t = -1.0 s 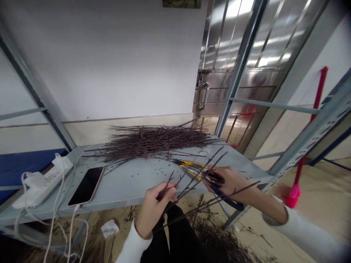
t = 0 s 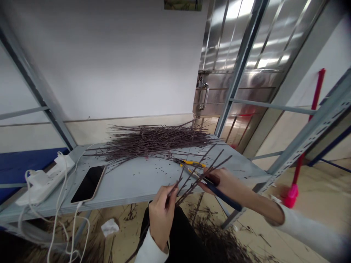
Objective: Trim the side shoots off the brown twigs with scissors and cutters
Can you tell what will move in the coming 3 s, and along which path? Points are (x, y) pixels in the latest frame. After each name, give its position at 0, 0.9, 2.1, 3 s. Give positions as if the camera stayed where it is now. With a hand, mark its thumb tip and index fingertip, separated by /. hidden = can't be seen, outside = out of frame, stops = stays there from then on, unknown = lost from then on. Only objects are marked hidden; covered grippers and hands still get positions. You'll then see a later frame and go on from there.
branched brown twig bunch: (177, 199) (177, 198) (163, 198) (158, 194)
dark blue-handled scissors: (213, 186) (215, 182) (219, 164) (223, 163)
left hand: (174, 190)/(178, 189) (174, 190)/(179, 189) (156, 182)/(158, 180) (154, 180)/(154, 178)
right hand: (199, 183)/(210, 187) (200, 178)/(209, 179) (215, 159)/(217, 159) (220, 146)/(215, 147)

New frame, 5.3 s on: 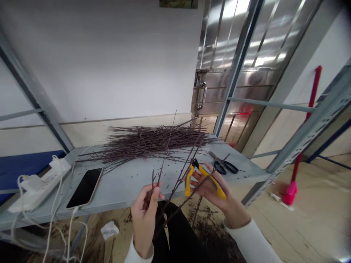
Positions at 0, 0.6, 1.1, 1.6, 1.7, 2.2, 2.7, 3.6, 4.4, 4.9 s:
branched brown twig bunch: (167, 202) (170, 200) (169, 207) (173, 201) (176, 200) (176, 202) (174, 201) (180, 213) (178, 215) (174, 204)
yellow-handled cutters: (200, 175) (203, 171) (207, 181) (205, 162) (201, 161) (195, 173) (191, 174) (184, 172) (190, 196) (185, 177)
left hand: (157, 188)/(158, 186) (156, 190)/(157, 187) (155, 194)/(153, 189) (157, 194)/(159, 191) (160, 194)/(162, 192) (166, 190)/(167, 189) (168, 192)/(170, 191) (173, 191)/(174, 199) (164, 184)/(168, 187) (165, 188)/(166, 190)
right hand: (206, 166)/(193, 178) (210, 171)/(195, 160) (218, 186)/(191, 167) (204, 159)/(192, 158) (199, 164)/(191, 159) (197, 182)/(188, 166) (194, 184)/(184, 169) (187, 178)/(184, 166) (191, 196)/(182, 202) (183, 184)/(181, 177)

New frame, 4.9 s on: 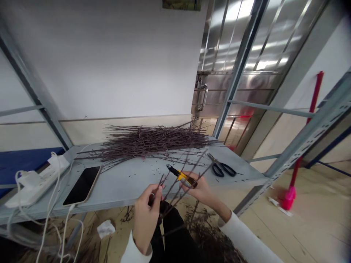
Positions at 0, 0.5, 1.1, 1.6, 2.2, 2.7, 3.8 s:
branched brown twig bunch: (170, 205) (172, 206) (165, 201) (155, 201) (151, 198) (146, 185) (166, 191)
yellow-handled cutters: (183, 178) (205, 165) (209, 165) (186, 172) stops
left hand: (161, 188)/(163, 190) (161, 189)/(162, 198) (151, 184)/(154, 188) (149, 183)/(150, 187) (142, 183)/(143, 185) (145, 165)/(146, 168) (149, 184)/(153, 178)
right hand: (180, 185)/(178, 178) (199, 164)/(197, 165) (208, 159)/(201, 163) (187, 179)/(184, 168) (210, 164)/(221, 188) (216, 215)/(217, 218) (166, 192)/(161, 192)

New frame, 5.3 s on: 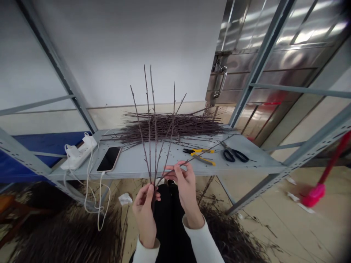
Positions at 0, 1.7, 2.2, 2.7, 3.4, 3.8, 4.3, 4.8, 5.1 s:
branched brown twig bunch: (155, 167) (161, 164) (164, 173) (168, 167) (169, 172) (173, 175) (174, 181) (174, 187) (175, 191)
dark blue-handled scissors: (232, 153) (232, 153) (232, 153) (232, 153) (232, 153) (227, 151) (232, 152) (249, 137) (244, 125)
right hand: (176, 163)/(180, 166) (160, 169)/(157, 169) (158, 185)/(155, 187) (157, 190)/(154, 192) unknown

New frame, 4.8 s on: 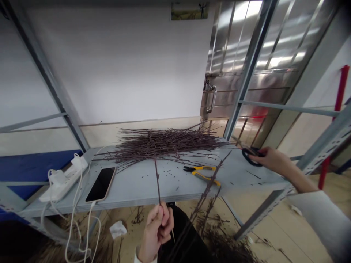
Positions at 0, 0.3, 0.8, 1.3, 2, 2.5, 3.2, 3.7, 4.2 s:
branched brown twig bunch: (181, 223) (183, 229) (179, 238) (178, 241) (183, 239) (181, 234) (178, 185) (176, 185) (174, 181)
dark blue-handled scissors: (250, 153) (252, 148) (202, 200) (200, 200) (207, 199) (247, 198) (193, 220) (189, 212) (188, 209)
left hand: (162, 205)/(163, 223) (161, 210)/(162, 229) (161, 212)/(161, 231) (166, 216)/(163, 234) (167, 214)/(164, 232) (154, 201)/(151, 218) (153, 142)/(152, 155) (150, 138)/(151, 152) (171, 153)/(170, 153)
right hand: (247, 155)/(255, 157) (236, 145)/(237, 160) (189, 186)/(206, 223) (187, 186)/(204, 220) (190, 197)/(221, 213) (228, 202)/(243, 200) (178, 220)/(181, 216) (171, 208)/(177, 201) (168, 207)/(178, 204)

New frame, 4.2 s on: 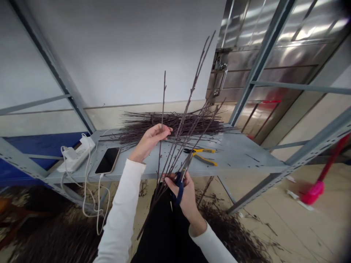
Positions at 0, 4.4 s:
branched brown twig bunch: (171, 157) (161, 175)
dark blue-handled scissors: (182, 179) (205, 160)
left hand: (169, 131)/(168, 131) (159, 186)/(152, 189)
right hand: (165, 178)/(174, 177) (196, 161)/(196, 167)

